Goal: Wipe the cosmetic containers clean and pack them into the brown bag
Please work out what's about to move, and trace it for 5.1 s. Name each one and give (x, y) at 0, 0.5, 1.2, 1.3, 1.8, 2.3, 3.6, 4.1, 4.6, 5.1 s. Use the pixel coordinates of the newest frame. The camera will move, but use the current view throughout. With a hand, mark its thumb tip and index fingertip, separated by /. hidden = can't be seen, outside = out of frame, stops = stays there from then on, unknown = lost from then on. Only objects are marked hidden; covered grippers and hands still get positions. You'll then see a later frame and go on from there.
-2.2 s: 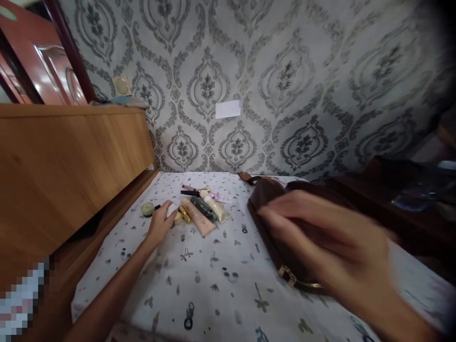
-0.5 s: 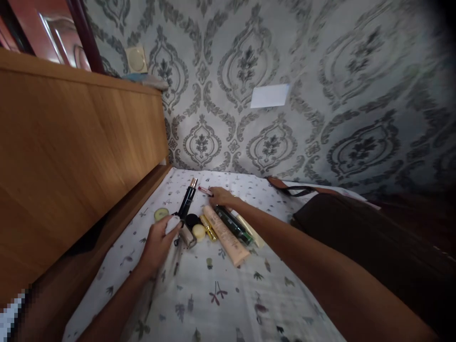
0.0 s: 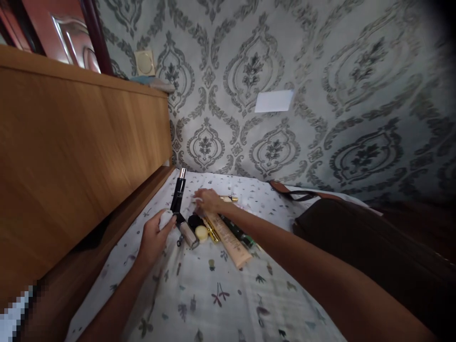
white cleaning wipe: (165, 219) (165, 220) (168, 219) (166, 218) (185, 228) (248, 255) (235, 274) (239, 271) (235, 268) (237, 271)
slim black cosmetic tubes with metallic caps: (178, 193) (180, 191) (183, 195) (182, 193) (204, 204) (277, 298) (276, 285) (277, 282) (275, 281) (283, 302)
pink lip gloss tube: (197, 199) hidden hidden hidden hidden (204, 211) stops
left hand: (176, 216)/(173, 225) (176, 215)/(173, 223) (179, 216)/(173, 225) (178, 215)/(173, 224) (200, 229)/(194, 235) (250, 245)/(251, 231) (248, 250)/(240, 261) (252, 258)/(249, 256) (249, 256)/(249, 251) (252, 257)/(247, 258)
right hand: (193, 203)/(193, 198) (167, 208)/(167, 202) unknown

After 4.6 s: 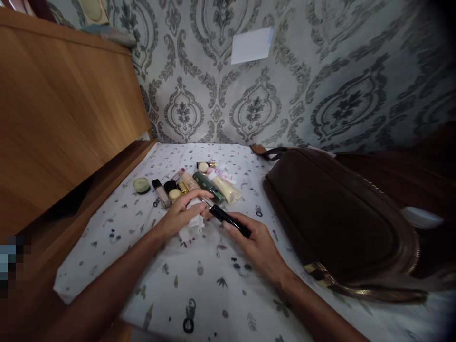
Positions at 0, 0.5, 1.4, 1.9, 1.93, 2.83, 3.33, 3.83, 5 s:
white cleaning wipe: (195, 214) (195, 215) (190, 213) (199, 200) (199, 200) (199, 210) (220, 214) stops
slim black cosmetic tubes with metallic caps: (228, 219) (230, 232) (225, 217) (218, 235) (218, 238) (226, 225) (210, 249) (211, 248) (237, 216)
left hand: (206, 202)/(210, 200) (207, 202)/(207, 205) (186, 180)/(193, 184) (206, 198)/(208, 195) (207, 198)/(208, 198) (198, 188)/(202, 191) (224, 212)/(228, 218) (228, 215)/(230, 227) (223, 226)/(221, 216)
right hand: (223, 222)/(217, 215) (225, 218)/(220, 236) (228, 215)/(226, 235) (217, 228)/(218, 242) (215, 231)/(215, 238) (226, 220)/(221, 231) (210, 236)/(221, 260) (232, 219)/(227, 211) (251, 206)/(254, 214)

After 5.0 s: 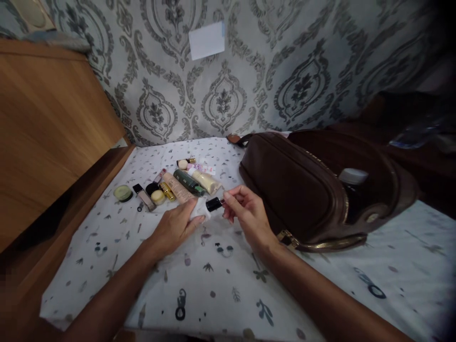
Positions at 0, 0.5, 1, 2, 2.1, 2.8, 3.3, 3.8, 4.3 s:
white cleaning wipe: (199, 209) (179, 198) (179, 202) (179, 210) (176, 208) (187, 209) (195, 210) (180, 197) (195, 198)
slim black cosmetic tubes with metallic caps: (212, 204) (199, 205) (193, 188) (184, 199) (183, 200) (183, 195) (196, 193) (188, 204) (187, 199)
left hand: (202, 216)/(202, 207) (178, 192)/(186, 199) unknown
right hand: (220, 192)/(226, 200) (214, 197)/(218, 203) (215, 197)/(219, 205) (198, 213)/(206, 222) (196, 215)/(205, 223) (197, 216)/(203, 218) (207, 214)/(212, 218) (204, 223)/(208, 228) (197, 219)/(193, 233)

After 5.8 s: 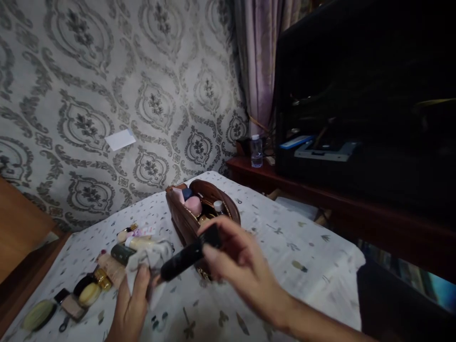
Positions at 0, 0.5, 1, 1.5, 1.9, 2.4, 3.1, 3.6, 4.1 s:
white cleaning wipe: (146, 261) (205, 243) (207, 243) (206, 244) (206, 245) (206, 245) (159, 273) (133, 296) (149, 314)
slim black cosmetic tubes with metallic caps: (188, 256) (211, 186) hidden hidden hidden hidden hidden hidden hidden
left hand: (143, 265)/(147, 251) (206, 253)/(210, 221) (203, 261)/(205, 220) (201, 260)/(204, 223) (202, 258)/(205, 224) (201, 256)/(205, 223) (151, 273)/(161, 256) (132, 284)/(136, 285) (147, 284)/(149, 303)
right hand: (197, 244)/(200, 240) (211, 187)/(209, 184) (189, 204)/(190, 208) (189, 206)/(182, 201) (188, 201)/(180, 199) (189, 202)/(178, 198) (200, 202)/(196, 205) (192, 242)/(182, 249) (182, 204)/(176, 203)

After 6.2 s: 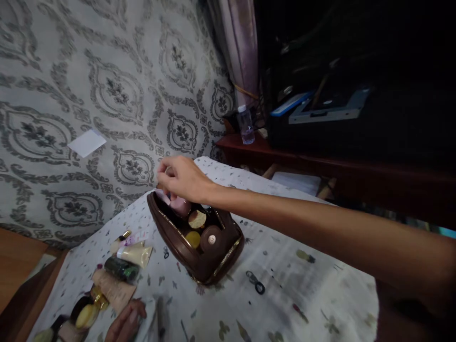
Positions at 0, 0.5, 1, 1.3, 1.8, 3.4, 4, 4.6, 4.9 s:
white cleaning wipe: hidden (160, 314) (157, 331) (111, 311) (108, 256) outside outside (80, 327) (87, 321)
dark green bottle: (123, 270) (123, 270) (123, 270) (123, 270) (124, 271) (127, 322) (129, 302) (128, 301) (132, 302)

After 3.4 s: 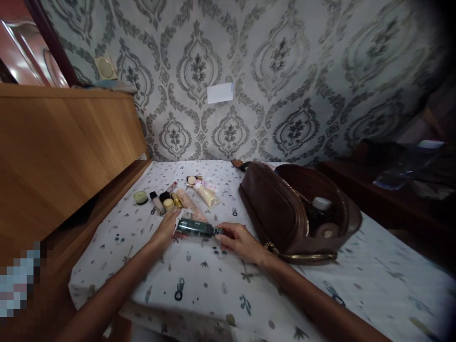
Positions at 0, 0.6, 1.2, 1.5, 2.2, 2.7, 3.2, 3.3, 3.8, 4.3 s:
white cleaning wipe: (178, 222) (180, 217) (182, 207) (183, 208) (187, 215) (217, 227) (188, 216) (187, 216) (203, 224) (205, 228)
dark green bottle: (197, 228) (202, 219) (205, 218) (205, 220) (205, 226) (216, 229) (204, 226) (204, 224) (208, 228) (210, 231)
left hand: (182, 206)/(186, 210) (185, 203)/(184, 206) (186, 210)/(188, 210) (185, 214)/(188, 207) (190, 215)/(191, 216) (211, 231)/(220, 226) (182, 219)/(190, 214) (182, 219)/(190, 214) (195, 227)/(207, 223) (196, 232)/(208, 228)
right hand: (214, 237)/(214, 238) (216, 233)/(215, 230) (217, 231)/(216, 234) (217, 231)/(217, 233) (218, 235)/(215, 228) (218, 235)/(217, 230) (217, 234)/(216, 225) (219, 231)/(217, 223) (219, 236)/(219, 231) (219, 239)/(218, 234)

